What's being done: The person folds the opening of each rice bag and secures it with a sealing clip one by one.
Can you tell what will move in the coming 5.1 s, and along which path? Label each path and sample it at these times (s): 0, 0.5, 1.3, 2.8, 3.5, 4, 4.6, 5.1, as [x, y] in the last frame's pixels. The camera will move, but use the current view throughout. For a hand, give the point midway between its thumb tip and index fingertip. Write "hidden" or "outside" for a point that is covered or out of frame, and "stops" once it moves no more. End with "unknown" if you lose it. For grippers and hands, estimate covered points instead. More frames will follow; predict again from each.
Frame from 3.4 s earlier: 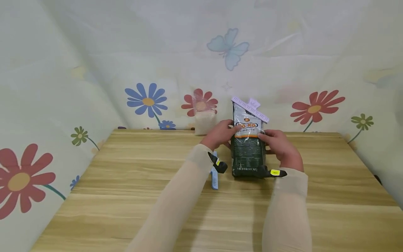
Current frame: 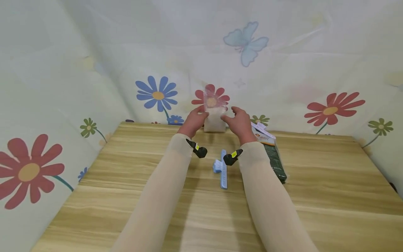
clear bag of white rice: [215, 118] [215, 118] [214, 120] [197, 146] [194, 149] stops
left hand: [203, 109] [204, 108] [205, 110] [185, 121] [181, 127] [181, 127] [181, 126] [185, 128]
right hand: [222, 112] [215, 113] [218, 113] [207, 131] [198, 138] [198, 137] stops

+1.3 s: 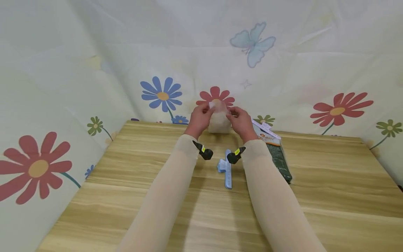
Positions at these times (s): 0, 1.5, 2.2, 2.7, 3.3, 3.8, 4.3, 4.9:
clear bag of white rice: [219, 120] [202, 145] [198, 148] stops
left hand: [210, 109] [190, 120] [186, 126] [187, 126] [187, 125] [190, 127] [190, 132] [188, 134]
right hand: [223, 112] [212, 130] [203, 138] stops

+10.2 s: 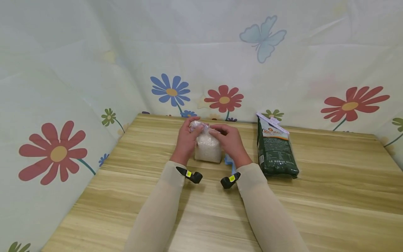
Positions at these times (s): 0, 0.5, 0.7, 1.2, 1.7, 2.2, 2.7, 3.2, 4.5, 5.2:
blue sealing clip: [231, 162] [231, 162] [231, 162] [231, 162] [231, 162] [231, 162] [231, 162] [231, 162] [230, 155] [229, 139]
left hand: [198, 122] [199, 124] [197, 124] [197, 128] [196, 127] [189, 124] stops
right hand: [206, 128] [209, 129] [209, 129] [209, 128] [210, 129] [213, 132] [217, 147] [219, 155] [222, 145] [225, 131]

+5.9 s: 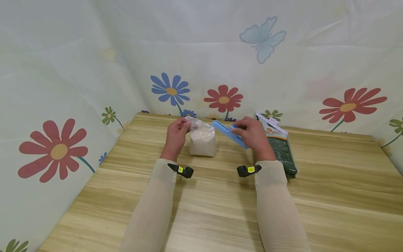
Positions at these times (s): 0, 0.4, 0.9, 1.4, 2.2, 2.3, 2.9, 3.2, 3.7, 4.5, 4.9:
blue sealing clip: [230, 134] [230, 135] [226, 137] [224, 136] [218, 132] [217, 132] [213, 130] [212, 129] [210, 128] stops
left hand: [188, 121] [188, 121] [190, 122] [192, 122] stops
right hand: [227, 127] [228, 128] [223, 129] [221, 129] [217, 127] [216, 126] [213, 125] [212, 124] [211, 123] stops

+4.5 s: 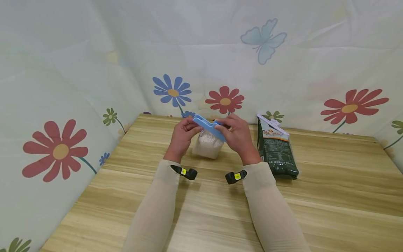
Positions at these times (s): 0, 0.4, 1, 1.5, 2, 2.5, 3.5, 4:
clear bag of white rice: [207, 143] [207, 143] [207, 143] [205, 143] [204, 143] [207, 141] [221, 144] [221, 145]
blue sealing clip: [210, 127] [209, 127] [207, 126] [204, 128] [204, 127] [208, 122] [222, 128] [222, 129]
left hand: [197, 125] [195, 125] [197, 125] [200, 137] [197, 138] [199, 137] [211, 135] [210, 136]
right hand: [212, 124] [210, 123] [207, 124] [210, 124] [209, 138] [211, 138] [226, 138] [226, 138]

